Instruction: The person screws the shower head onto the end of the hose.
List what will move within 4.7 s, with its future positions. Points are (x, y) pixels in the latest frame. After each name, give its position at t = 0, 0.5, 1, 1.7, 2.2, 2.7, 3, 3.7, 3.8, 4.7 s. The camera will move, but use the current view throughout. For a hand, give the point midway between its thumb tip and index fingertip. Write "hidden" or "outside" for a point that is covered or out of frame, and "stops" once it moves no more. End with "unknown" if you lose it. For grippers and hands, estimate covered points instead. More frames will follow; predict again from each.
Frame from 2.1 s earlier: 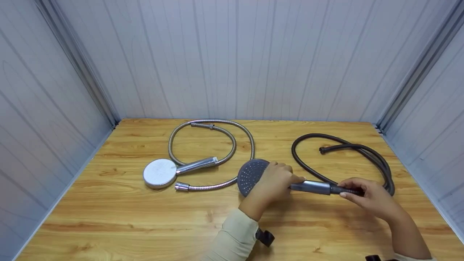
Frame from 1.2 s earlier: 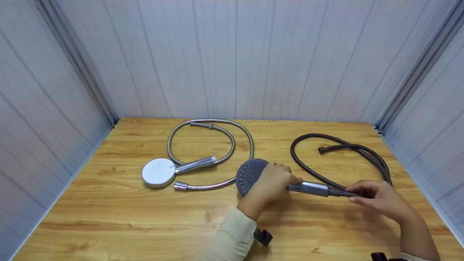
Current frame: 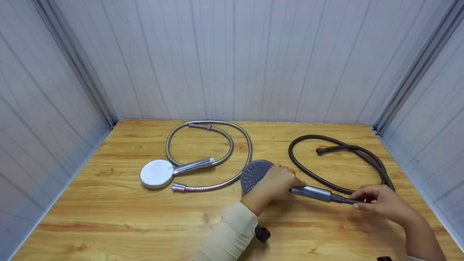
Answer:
dark gray shower head: (255, 175) (259, 173) (263, 171) (269, 169) (271, 167) (275, 165) (275, 165) (274, 165) (274, 165) (268, 160)
left hand: (297, 189) (302, 190) (303, 188) (305, 186) (305, 184) (308, 182) (308, 182) (308, 176) (307, 175) (296, 169)
right hand: (350, 201) (352, 204) (351, 206) (353, 207) (351, 207) (353, 204) (353, 203) (345, 190) (344, 188) (331, 177)

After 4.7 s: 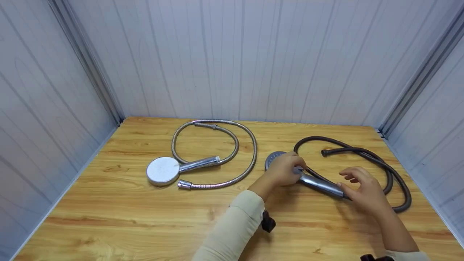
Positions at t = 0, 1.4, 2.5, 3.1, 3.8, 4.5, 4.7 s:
dark gray shower head: (274, 160) (287, 167) (285, 168) (281, 166) stops
left hand: (301, 170) (284, 171) (274, 172) (266, 174) (257, 175) (246, 176) (243, 176)
right hand: (337, 178) (317, 178) (307, 175) (300, 176) (291, 176) (284, 177) (282, 177)

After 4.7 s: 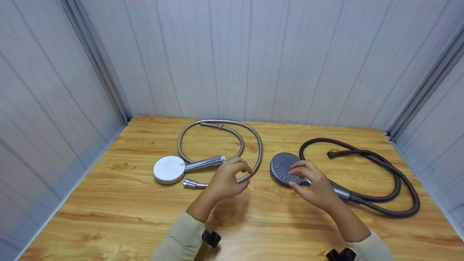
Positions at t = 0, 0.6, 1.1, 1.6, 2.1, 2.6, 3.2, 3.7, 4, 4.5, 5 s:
left hand: (248, 176) (237, 175) (225, 172) (217, 171) (210, 170) (203, 168) (196, 165) stops
right hand: (287, 178) (280, 179) (274, 178) (268, 180) (262, 181) (256, 183) (247, 186) (241, 185) (237, 185) (235, 185) (233, 185)

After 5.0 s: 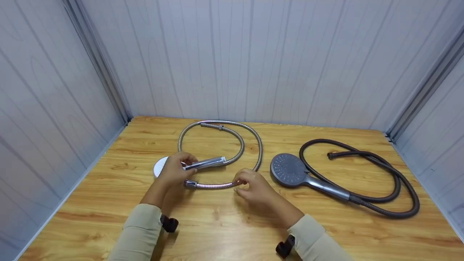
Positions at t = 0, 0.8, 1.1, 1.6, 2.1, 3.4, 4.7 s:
right hand: (233, 185) (230, 184) (229, 185) (234, 186) (241, 186) (204, 196) (207, 189)

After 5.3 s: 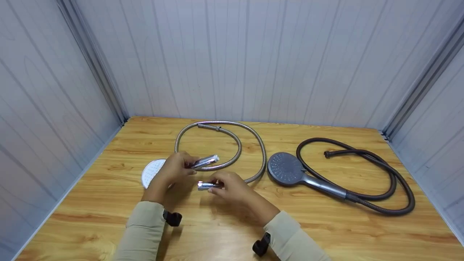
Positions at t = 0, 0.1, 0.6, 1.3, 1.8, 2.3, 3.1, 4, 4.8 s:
left hand: (195, 164) (195, 165) (195, 165) (193, 168) (191, 171) (191, 172) (194, 175) stops
right hand: (206, 185) (207, 185) (213, 184) (220, 181) (222, 180) (224, 178) (225, 176) (223, 177) (224, 180)

